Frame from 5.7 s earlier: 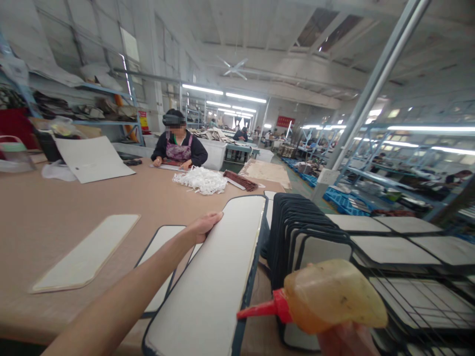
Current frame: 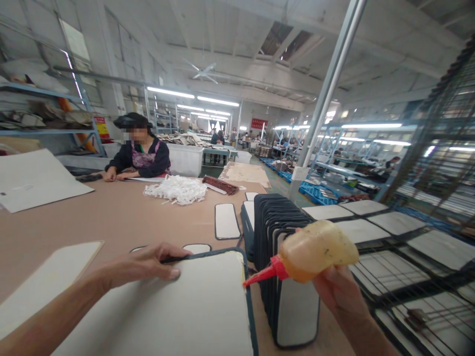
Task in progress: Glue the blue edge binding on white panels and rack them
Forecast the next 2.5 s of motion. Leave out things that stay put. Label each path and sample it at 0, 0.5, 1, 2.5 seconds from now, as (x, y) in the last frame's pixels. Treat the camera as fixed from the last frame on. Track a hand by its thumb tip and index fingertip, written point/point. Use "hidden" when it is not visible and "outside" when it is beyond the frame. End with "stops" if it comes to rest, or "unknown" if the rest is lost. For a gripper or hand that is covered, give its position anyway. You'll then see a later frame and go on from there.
glue squeeze bottle with red nozzle: (313, 252) (316, 263) (320, 272) (324, 273)
white panel with blue edge binding: (165, 314) (156, 320) hidden (186, 292)
right hand: (326, 260)/(313, 226) (328, 272)/(310, 236) (334, 285)/(309, 242) (330, 283)/(337, 269)

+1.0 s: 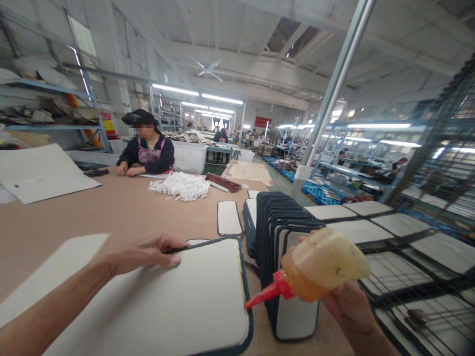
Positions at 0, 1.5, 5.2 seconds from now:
glue squeeze bottle with red nozzle: (321, 265) (325, 267) (306, 266)
right hand: (334, 277)/(311, 237) (330, 277)/(338, 264) (310, 272)/(313, 250)

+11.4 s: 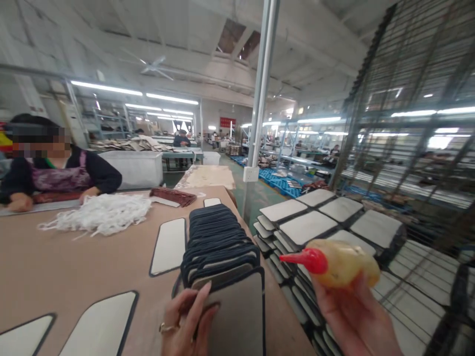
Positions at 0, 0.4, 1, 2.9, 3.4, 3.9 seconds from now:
glue squeeze bottle with red nozzle: (338, 264) (331, 245) (338, 297) (359, 355) (344, 336) (338, 325)
white panel with blue edge binding: (234, 321) (226, 339) hidden outside outside outside
left hand: (206, 304)/(208, 284) (203, 330)/(205, 299) outside outside/(196, 329) (146, 333)/(176, 298) (150, 309)/(163, 279)
right hand: (358, 260)/(339, 247) (358, 244)/(340, 223) (370, 321)/(329, 255) outside/(323, 310) outside/(327, 302) outside/(347, 291)

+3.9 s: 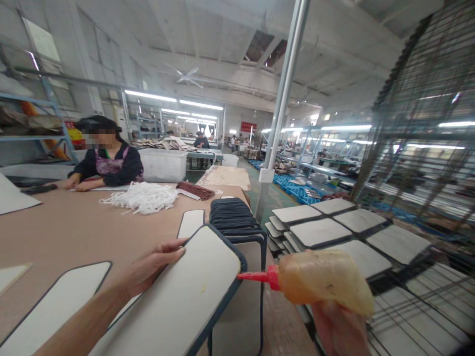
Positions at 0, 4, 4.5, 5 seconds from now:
glue squeeze bottle with red nozzle: (321, 280) (291, 298) (288, 296) hidden
white panel with blue edge binding: (182, 297) (159, 302) (173, 277) (173, 268)
left hand: (189, 252)/(194, 240) (149, 236)/(156, 230) (139, 237)/(147, 231) (127, 230)/(131, 218)
right hand: (325, 296)/(332, 261) (286, 313)/(282, 281) (291, 311)/(295, 288) unknown

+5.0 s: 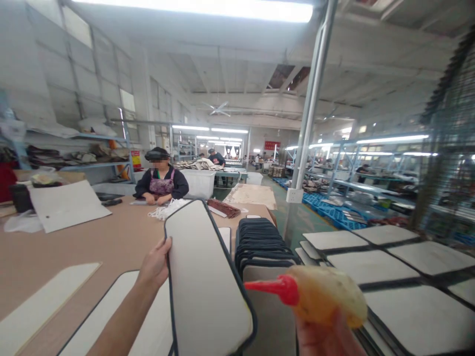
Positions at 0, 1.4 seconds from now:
white panel with blue edge binding: (206, 282) (217, 329)
left hand: (173, 240)/(176, 230) (224, 278)/(232, 263)

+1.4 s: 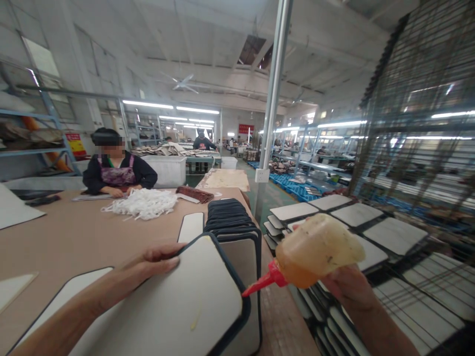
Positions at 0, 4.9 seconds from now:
glue squeeze bottle with red nozzle: (315, 251) (312, 266)
right hand: (328, 267)/(316, 224) (331, 285)/(310, 231)

